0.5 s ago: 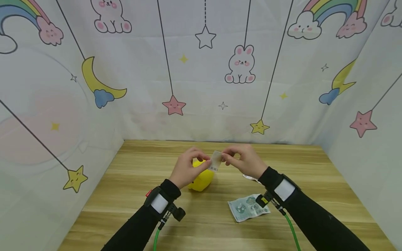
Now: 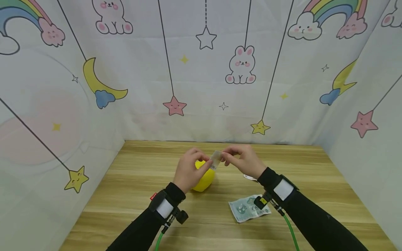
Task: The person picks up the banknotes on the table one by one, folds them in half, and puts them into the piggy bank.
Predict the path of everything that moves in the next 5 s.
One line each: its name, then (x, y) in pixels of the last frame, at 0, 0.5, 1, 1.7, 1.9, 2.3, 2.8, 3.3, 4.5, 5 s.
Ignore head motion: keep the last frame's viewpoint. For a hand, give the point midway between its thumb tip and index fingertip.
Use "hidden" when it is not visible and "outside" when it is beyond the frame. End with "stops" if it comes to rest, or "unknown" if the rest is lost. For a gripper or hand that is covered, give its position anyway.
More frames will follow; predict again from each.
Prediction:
pale beige folded banknote: (216, 160) (216, 158) (216, 156) (217, 156) (218, 156) (216, 157) (215, 155) (215, 156) (213, 155) (211, 152)
right hand: (218, 156) (217, 154) (215, 156) (218, 153) (218, 153) (216, 153) (216, 152) (216, 151) (216, 150) (212, 149)

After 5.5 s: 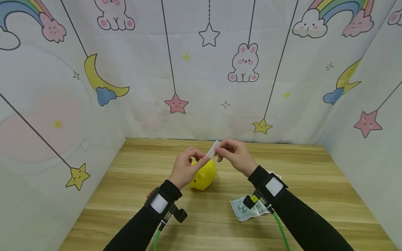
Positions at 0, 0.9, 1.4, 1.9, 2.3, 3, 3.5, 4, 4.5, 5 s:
pale beige folded banknote: (213, 150) (204, 156) (204, 160) (202, 160) (203, 160) (202, 158) (202, 160) (206, 161) hidden hidden
left hand: (204, 158) (196, 167) stops
right hand: (214, 150) (202, 155) (201, 159) (201, 158) (201, 158) (198, 157) (200, 160) (203, 162) stops

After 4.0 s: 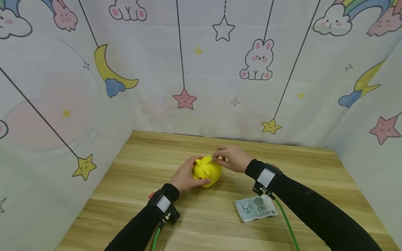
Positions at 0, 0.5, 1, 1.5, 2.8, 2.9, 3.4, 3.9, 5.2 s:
left hand: (203, 168) (203, 168) (203, 168) (203, 168) (212, 193) (215, 198) (222, 204) (221, 203) (221, 207)
right hand: (210, 160) (210, 160) (211, 162) (213, 165) (264, 187) (264, 189) (263, 194) (262, 198) (262, 197)

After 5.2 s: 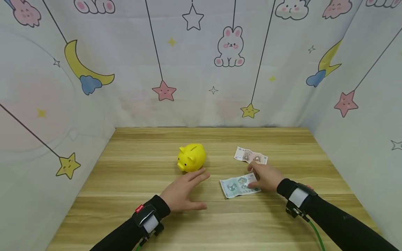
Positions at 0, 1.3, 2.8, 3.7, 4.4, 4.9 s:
green 50 banknote: (240, 185) (232, 175) (222, 156) (220, 154) (220, 150) (218, 148)
left hand: (204, 189) (202, 186) (200, 160) (201, 160) (209, 160) (212, 159)
right hand: (243, 178) (240, 171) (235, 153) (228, 150) (221, 148) (219, 147)

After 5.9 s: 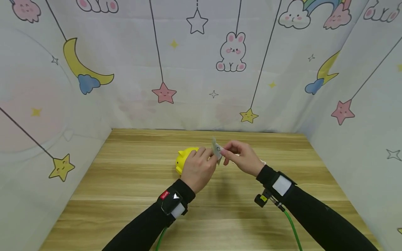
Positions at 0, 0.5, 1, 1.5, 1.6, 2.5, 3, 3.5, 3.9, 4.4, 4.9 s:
green 50 banknote: (217, 151) (217, 149) (217, 156) (215, 158) (215, 158) (213, 156) (214, 155) (214, 156) (216, 155) (218, 153) (218, 152)
left hand: (212, 158) (212, 160) (206, 147) (207, 153) (207, 153) (205, 152) (205, 151) (204, 148) (204, 148) (205, 149) (205, 152)
right hand: (218, 152) (221, 150) (223, 153) (223, 155) (222, 155) (221, 149) (220, 149) (221, 149) (223, 148) (224, 147) (225, 146)

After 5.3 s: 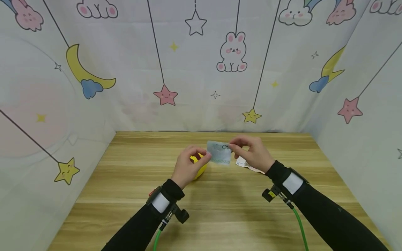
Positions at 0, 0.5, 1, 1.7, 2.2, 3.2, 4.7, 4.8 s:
right hand: (227, 146) (227, 146) (226, 146) (225, 147) (223, 147) (216, 151) (218, 148) (218, 147)

